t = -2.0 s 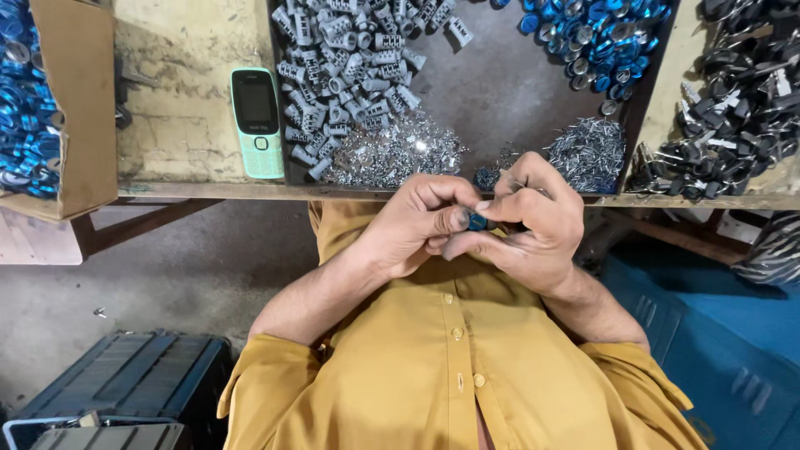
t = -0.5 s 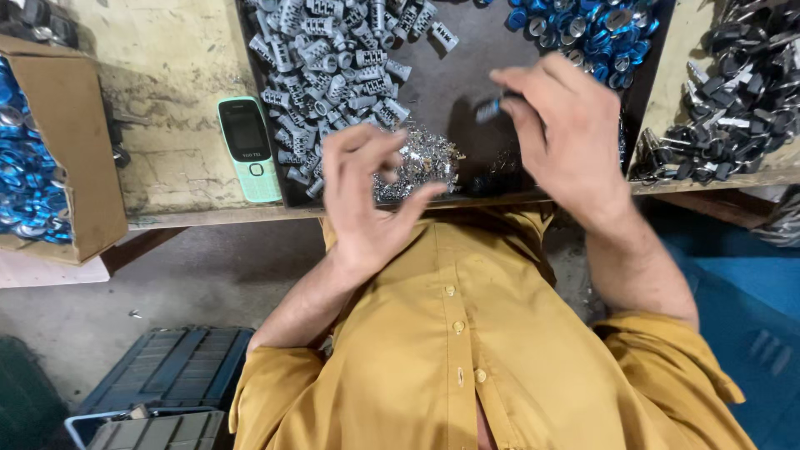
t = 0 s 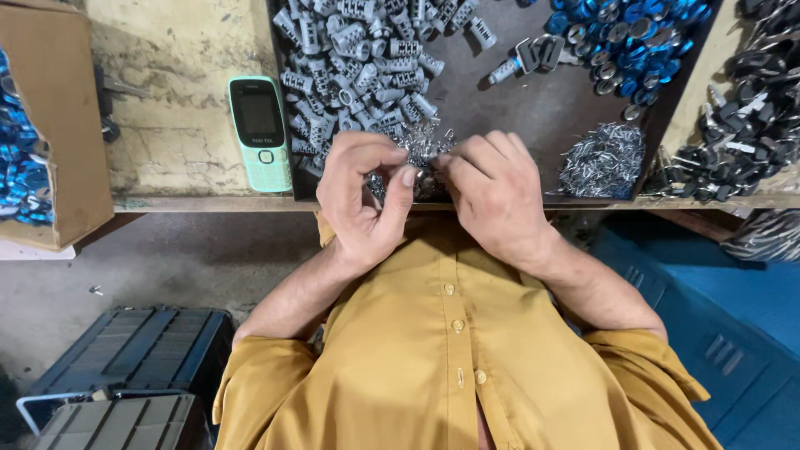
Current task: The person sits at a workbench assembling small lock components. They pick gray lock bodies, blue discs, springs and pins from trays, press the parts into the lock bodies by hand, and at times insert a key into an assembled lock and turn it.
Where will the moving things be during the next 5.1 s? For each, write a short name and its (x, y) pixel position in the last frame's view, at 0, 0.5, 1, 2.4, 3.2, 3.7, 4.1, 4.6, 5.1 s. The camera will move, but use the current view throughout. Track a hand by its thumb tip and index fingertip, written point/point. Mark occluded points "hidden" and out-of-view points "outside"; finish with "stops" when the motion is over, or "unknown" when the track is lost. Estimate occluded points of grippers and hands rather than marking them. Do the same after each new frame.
tiny metal lock plate: hidden hidden (508, 243) (538, 186) hidden hidden hidden hidden (557, 196)
left hand: (408, 163)/(396, 153) (444, 184)/(436, 173) (500, 244)/(501, 239) (530, 184)/(523, 183) (514, 187)/(510, 188) (511, 192)/(507, 193) (516, 194)/(511, 193) (523, 196)/(517, 196) (552, 190)/(546, 194)
right hand: (443, 168)/(440, 161) (479, 176)/(474, 162) (508, 242)/(520, 237) (545, 185)/(549, 183) (615, 178)/(621, 163) (631, 166)/(643, 159) (626, 169)/(635, 164) (662, 155)/(654, 168) (568, 196)/(579, 195)

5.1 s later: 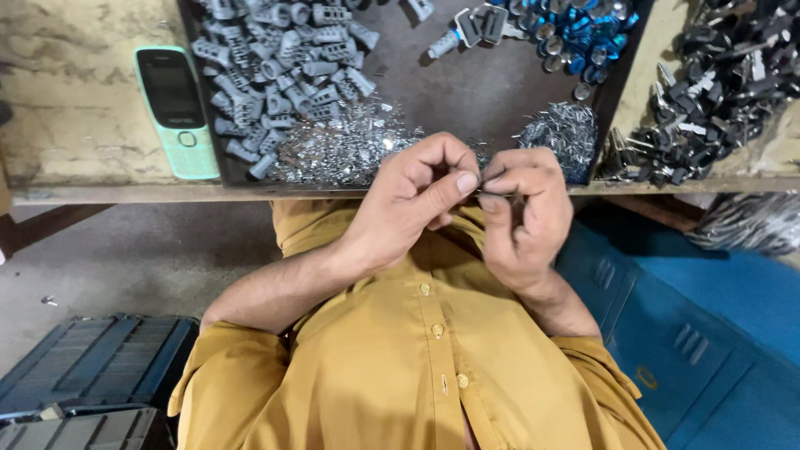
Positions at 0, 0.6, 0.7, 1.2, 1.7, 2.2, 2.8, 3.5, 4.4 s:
gray lock body: hidden hidden hidden hidden (372, 13) (392, 116) (405, 107) (422, 158) (425, 179)
tiny metal lock plate: (479, 186) (467, 176) (466, 176) (452, 172) hidden hidden hidden (407, 168) hidden
left hand: (471, 179)/(467, 184) (454, 171)/(458, 177) (454, 173)/(457, 179) (442, 167)/(440, 172) (357, 163)/(351, 175) (328, 139)/(318, 144) (379, 153)/(374, 157) (394, 167)/(389, 170) (422, 180)/(396, 180)
right hand: (490, 186)/(501, 184) (466, 182)/(486, 178) (465, 180)/(483, 177) (464, 166)/(483, 152) (399, 34)/outside (430, 97)/(412, 69) (422, 134)/(421, 106) (421, 159)/(426, 135) (436, 164)/(444, 164)

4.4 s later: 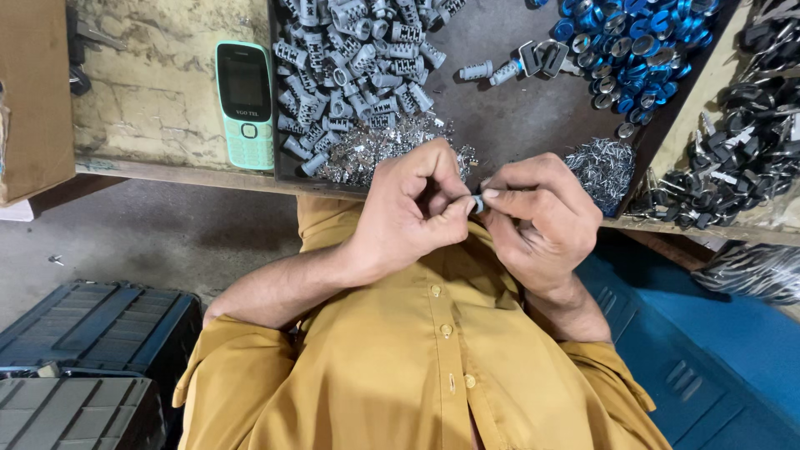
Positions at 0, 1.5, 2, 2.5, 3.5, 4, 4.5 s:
bunch of black-headed keys: (544, 59) (544, 59) (544, 59) (544, 59) (544, 59) (544, 59) (524, 176)
gray lock body: (476, 202) (429, 179) (433, 181) (461, 198) (459, 197) (439, 175) (442, 176)
blue metal cap: hidden (548, 6) outside (487, 184) (467, 193) (452, 177) (454, 181)
left hand: (471, 202)/(446, 198) (431, 175)/(426, 163) (431, 176)/(433, 166) (465, 209)/(457, 196) (475, 207)/(466, 144) (448, 183)/(453, 167) (450, 189)/(456, 168)
right hand: (486, 188)/(497, 191) (574, 13)/outside (561, 1)/outside (488, 193)/(503, 163) (473, 246)/(483, 194) (526, 133)/(565, 85) (518, 182)/(542, 166)

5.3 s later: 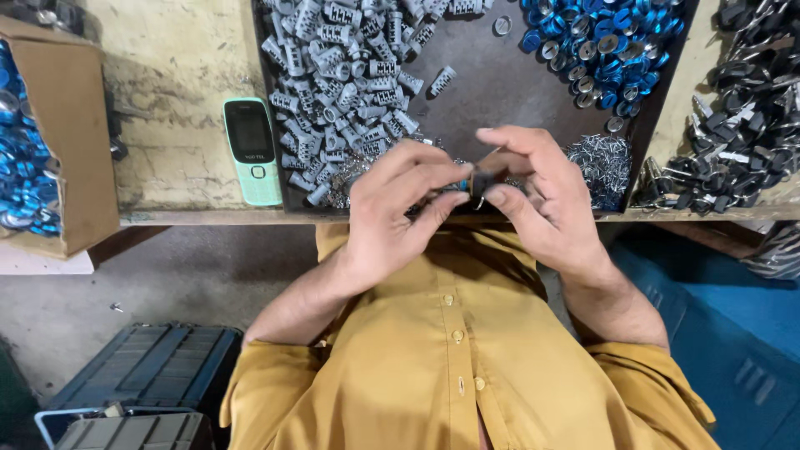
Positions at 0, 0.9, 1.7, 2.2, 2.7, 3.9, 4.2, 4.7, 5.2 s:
bunch of black-headed keys: (485, 183) (490, 190) (526, 210) (507, 201) (500, 163) hidden hidden hidden hidden
gray lock body: (450, 186) (455, 194) (485, 206) (470, 190) (465, 172) hidden hidden hidden hidden
blue metal cap: (464, 185) (469, 194) (495, 208) (485, 194) (483, 169) hidden hidden hidden hidden
tiny metal lock plate: hidden hidden hidden hidden hidden (439, 166) (465, 183) (487, 202) hidden
left hand: (462, 198)/(464, 173) (458, 194)/(458, 175) (482, 199)/(494, 201) (476, 193)/(484, 180) (478, 195)/(477, 153) (440, 175)/(429, 162) (452, 190)/(447, 183) (476, 207)/(477, 205) (465, 194)/(459, 196)
right hand: (489, 193)/(495, 138) (487, 182)/(478, 142) (462, 234)/(501, 195) (511, 199)/(497, 155) (489, 181)/(474, 140) (456, 171)/(448, 160) (478, 181)/(481, 177) (495, 203)/(503, 204) (547, 168)/(555, 152)

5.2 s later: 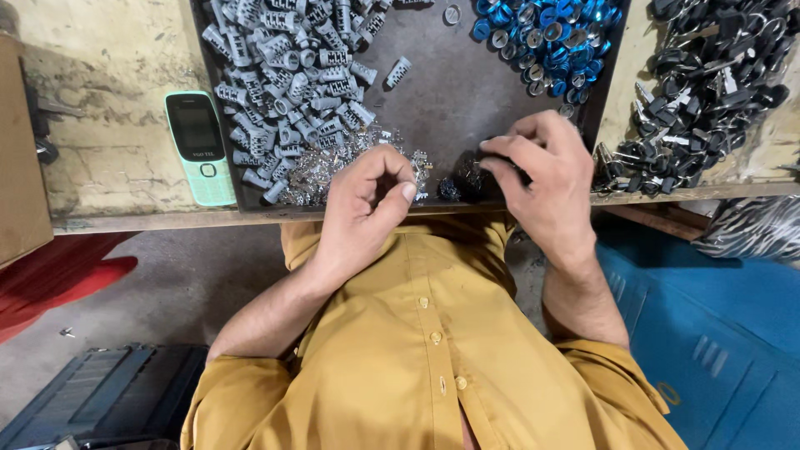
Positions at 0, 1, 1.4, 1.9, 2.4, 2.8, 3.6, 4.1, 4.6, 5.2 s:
left hand: (408, 187)/(402, 190) (432, 186)/(423, 189) (429, 189)/(419, 190) (434, 189)/(423, 190) (431, 188)/(422, 191) (432, 191)/(423, 191) (459, 194)/(453, 195) stops
right hand: (488, 161)/(493, 144) (505, 136)/(512, 124) (488, 142)/(489, 132) (499, 132)/(502, 123) (508, 142)/(514, 131) (502, 134)/(508, 125) (473, 189)/(481, 184) (468, 190)/(475, 187) (466, 187)/(476, 185) (468, 195)/(481, 184)

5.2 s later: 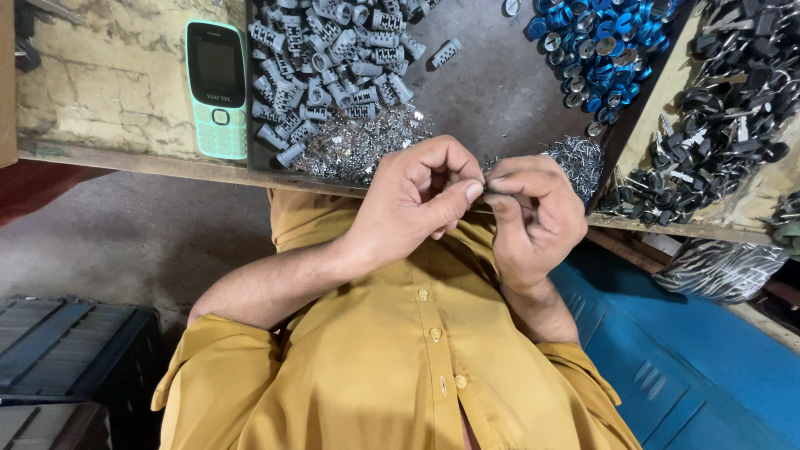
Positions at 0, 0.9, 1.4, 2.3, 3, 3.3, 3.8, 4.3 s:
right hand: (489, 188)/(503, 179) (496, 187)/(504, 179) (498, 189)/(505, 183) (491, 185)/(498, 179) (493, 184)/(502, 178) (496, 182)/(506, 179) (518, 178)/(522, 166) (497, 189)/(502, 180)

